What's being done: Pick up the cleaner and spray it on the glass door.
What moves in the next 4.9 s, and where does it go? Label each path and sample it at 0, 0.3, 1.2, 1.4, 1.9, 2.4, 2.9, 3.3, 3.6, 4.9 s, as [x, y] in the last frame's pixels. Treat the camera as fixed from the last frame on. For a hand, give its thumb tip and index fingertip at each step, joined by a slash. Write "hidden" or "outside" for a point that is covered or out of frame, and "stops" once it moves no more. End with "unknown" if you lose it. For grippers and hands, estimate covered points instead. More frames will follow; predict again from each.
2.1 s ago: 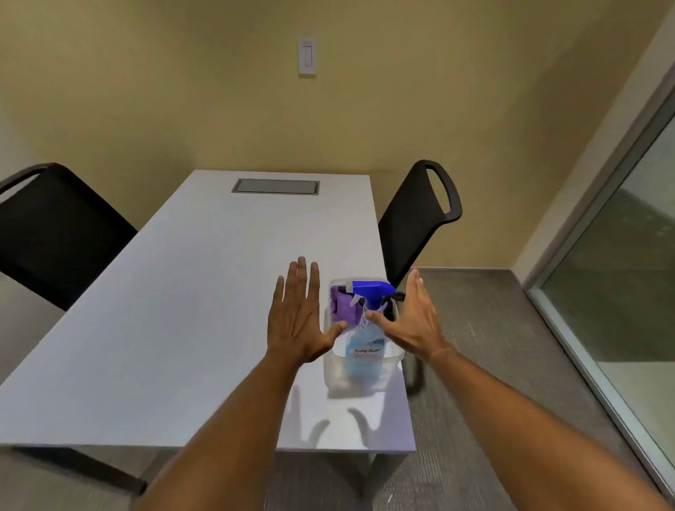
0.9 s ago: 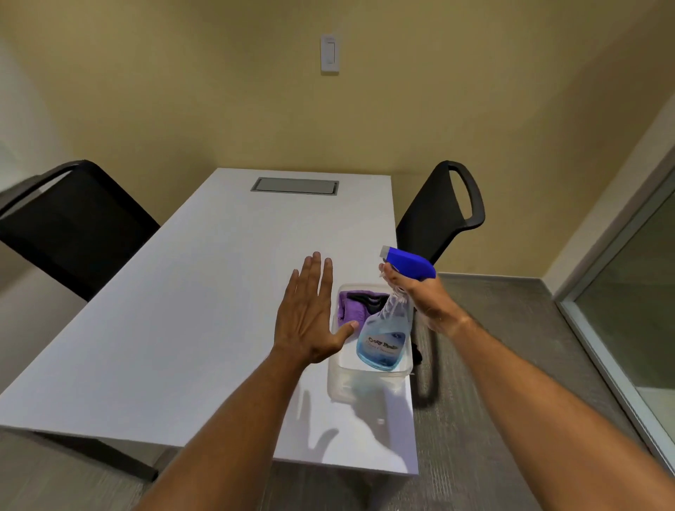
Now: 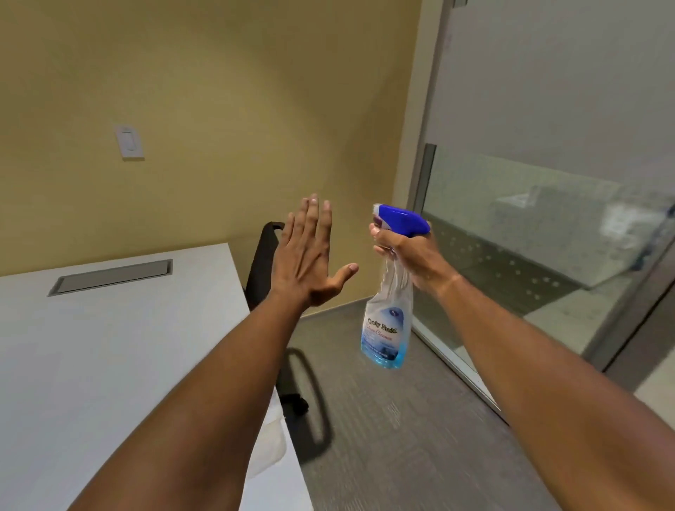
spray bottle with blue nozzle: [391, 298] [512, 282] outside outside outside outside outside outside outside outside
left hand: [363, 258]/[330, 198] [481, 234]/[452, 173] outside outside outside outside outside outside outside outside
right hand: [377, 232]/[382, 222] [494, 219]/[499, 206] outside outside outside outside outside outside outside outside

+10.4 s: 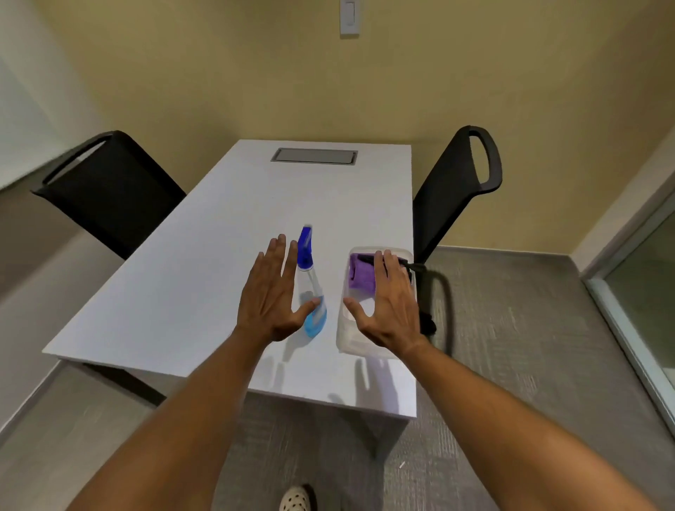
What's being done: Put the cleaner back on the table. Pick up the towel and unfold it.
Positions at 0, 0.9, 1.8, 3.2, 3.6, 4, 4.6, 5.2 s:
purple towel with black trim: [368, 273] [368, 273] [383, 269] [491, 251] [606, 257] outside outside hidden
left hand: [324, 297]/[296, 245] [388, 276]/[362, 240] [363, 263]/[359, 258] [467, 216]/[460, 207] [616, 209]/[591, 202] outside outside unknown
right hand: [350, 297]/[382, 257] [402, 270]/[414, 242] [397, 259]/[396, 260] [526, 243]/[523, 233] [633, 222]/[634, 191] outside unknown

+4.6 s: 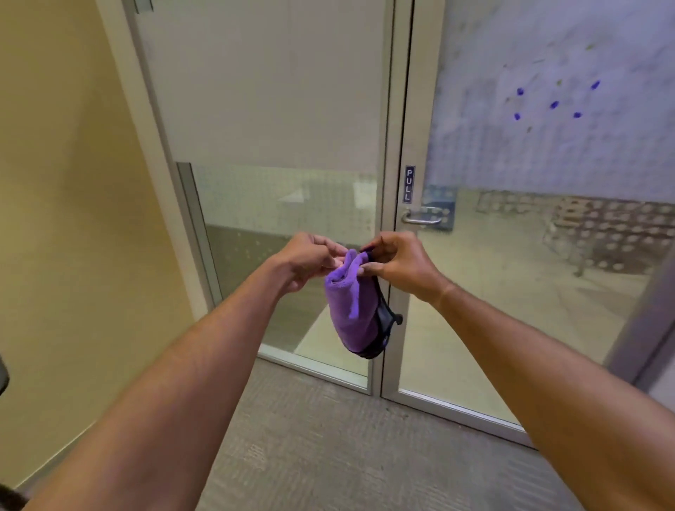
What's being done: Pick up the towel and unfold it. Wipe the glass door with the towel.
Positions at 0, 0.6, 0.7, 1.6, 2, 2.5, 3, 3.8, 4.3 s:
purple towel with black trim: [358, 306] [464, 260] [476, 252] [506, 181] [526, 154] [534, 98] [528, 90] stops
left hand: [337, 267]/[351, 258] [461, 227]/[471, 212] [473, 221]/[486, 207] [483, 149]/[479, 148] [505, 118]/[499, 117] [515, 60]/[508, 60] [510, 49]/[501, 50] [495, 50]/[483, 30] [481, 59]/[474, 32]
right hand: [363, 272]/[368, 256] [475, 232]/[473, 219] [486, 226]/[485, 214] [550, 157]/[557, 153] [571, 126]/[579, 125] [578, 59]/[585, 61] [570, 46]/[582, 37] [492, 83]/[522, 50] [495, 75]/[514, 55]

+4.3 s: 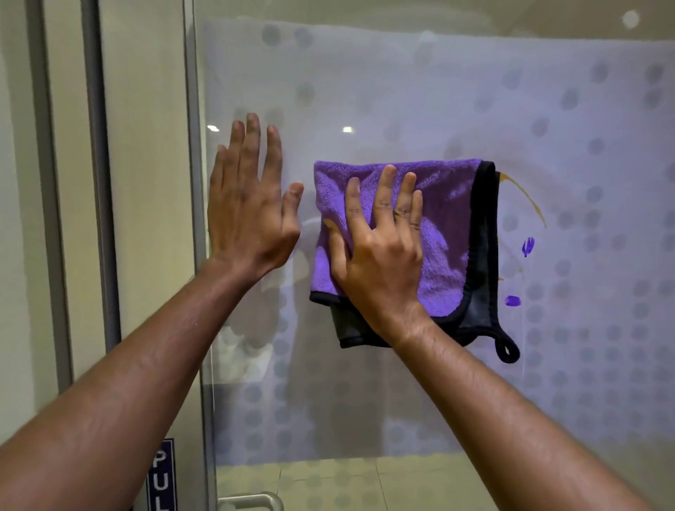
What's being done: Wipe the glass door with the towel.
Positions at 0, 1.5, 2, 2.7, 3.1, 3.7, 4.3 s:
purple towel with black trim: [406, 251] [409, 237] [511, 209] [529, 275] [565, 273] [447, 306] [554, 311]
left hand: [293, 183]/[265, 122] [302, 200]/[273, 140] [320, 212]/[296, 152] stops
right hand: [334, 218]/[362, 179] [355, 204]/[369, 172] [462, 166]/[487, 132] [457, 238]/[478, 212] [528, 237]/[566, 206] [393, 312]/[393, 268] [489, 297]/[502, 250]

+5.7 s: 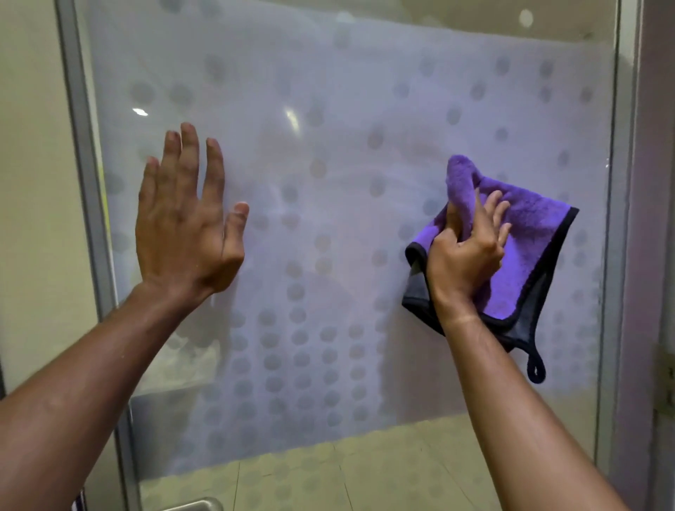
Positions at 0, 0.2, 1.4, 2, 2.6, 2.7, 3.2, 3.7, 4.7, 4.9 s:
purple towel with black trim: [490, 258] [484, 232] [353, 323] [457, 251] [435, 276] [431, 280] [389, 304] [284, 361] outside hidden
left hand: [238, 201]/[205, 135] [240, 199]/[205, 132] [237, 201]/[205, 134] [237, 201]/[205, 135] [302, 205]/[273, 163] [352, 198]/[324, 181] [355, 208]/[344, 205] [281, 237]/[275, 221] unknown
right hand: [455, 213]/[475, 191] [440, 186]/[460, 164] [299, 333]/[279, 318] [414, 230]/[423, 197] [393, 260]/[399, 220] [388, 261]/[394, 221] [359, 273]/[380, 244] [359, 291]/[363, 265] outside outside

